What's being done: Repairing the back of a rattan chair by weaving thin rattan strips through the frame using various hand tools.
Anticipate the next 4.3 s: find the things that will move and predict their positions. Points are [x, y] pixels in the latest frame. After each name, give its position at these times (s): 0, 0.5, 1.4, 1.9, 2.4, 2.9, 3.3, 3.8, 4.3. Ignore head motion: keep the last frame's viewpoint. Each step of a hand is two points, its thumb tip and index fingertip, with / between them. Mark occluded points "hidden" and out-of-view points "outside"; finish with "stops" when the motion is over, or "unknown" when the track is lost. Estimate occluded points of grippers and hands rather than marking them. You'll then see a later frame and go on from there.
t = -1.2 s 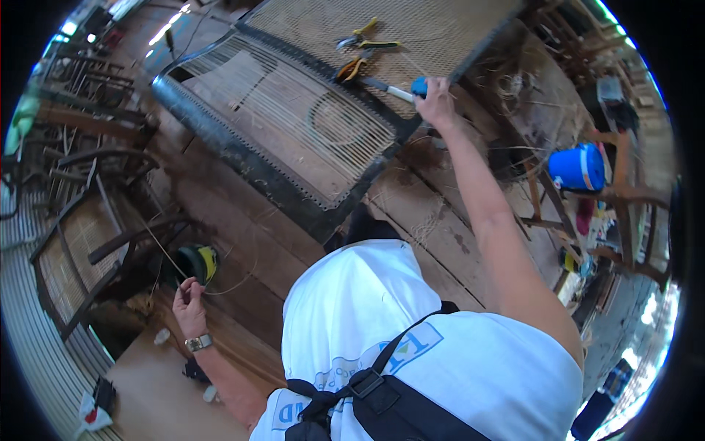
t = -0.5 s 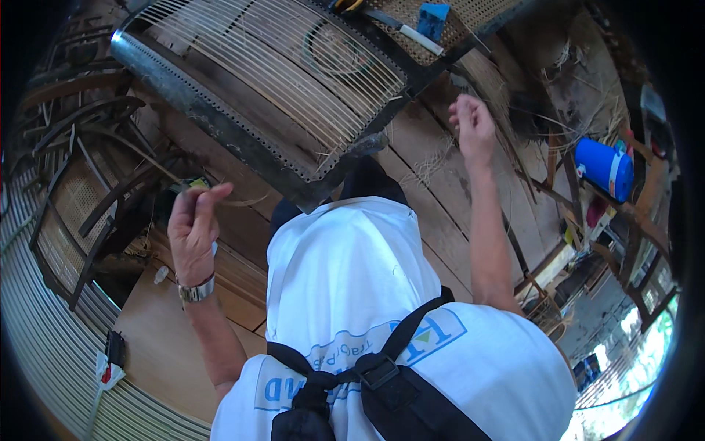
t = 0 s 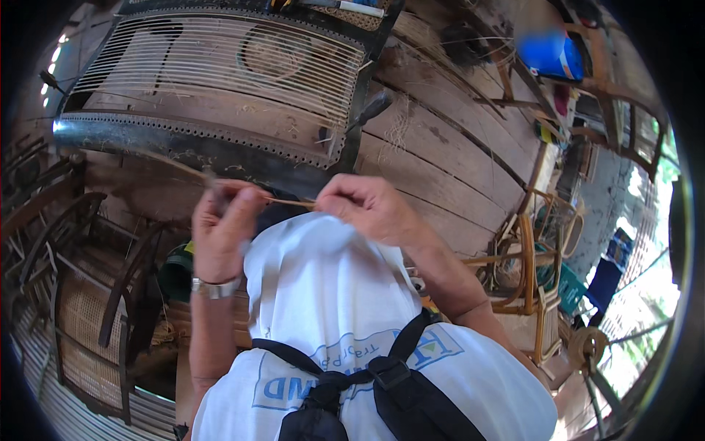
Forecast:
thin rattan strip: [289, 202] [235, 219] [294, 201] [312, 227] [411, 227] [450, 268] [457, 268] [468, 229] [471, 238]
small dark-handled knife: [215, 193] [50, 273] [178, 215] [175, 277] [175, 170] [303, 191] [308, 182] [287, 130] outside
left hand: [243, 191]/[246, 189] [69, 250]/[65, 254] [204, 221]/[201, 229] [197, 284]/[195, 287] [199, 168]/[203, 155] [312, 212]/[322, 197] [322, 202]/[325, 205] [310, 145]/[310, 149] [312, 8]/outside
right hand: [330, 206]/[325, 200] [447, 191]/[448, 191] [418, 189]/[420, 183] [495, 153]/[493, 150] [483, 163]/[477, 154] [447, 201]/[440, 190] [425, 197]/[411, 182] [397, 184]/[385, 184] [424, 194]/[415, 195]

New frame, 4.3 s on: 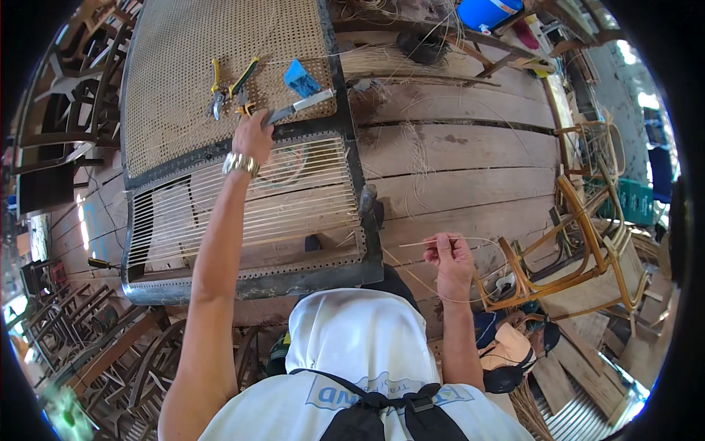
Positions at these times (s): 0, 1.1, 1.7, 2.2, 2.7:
thin rattan strip: [501, 251] [463, 286] [457, 284] [406, 277] [408, 271]
small dark-handled knife: [246, 107] [239, 135] hidden hidden hidden
left hand: [270, 123]/[263, 113] [352, 278]/[350, 283] [326, 315]/[324, 311] [351, 239]/[357, 227] [364, 232]/[370, 227]
right hand: [443, 236]/[437, 239] [365, 274]/[366, 273] [396, 230]/[398, 234] [390, 216]/[396, 217] [392, 218]/[398, 219]

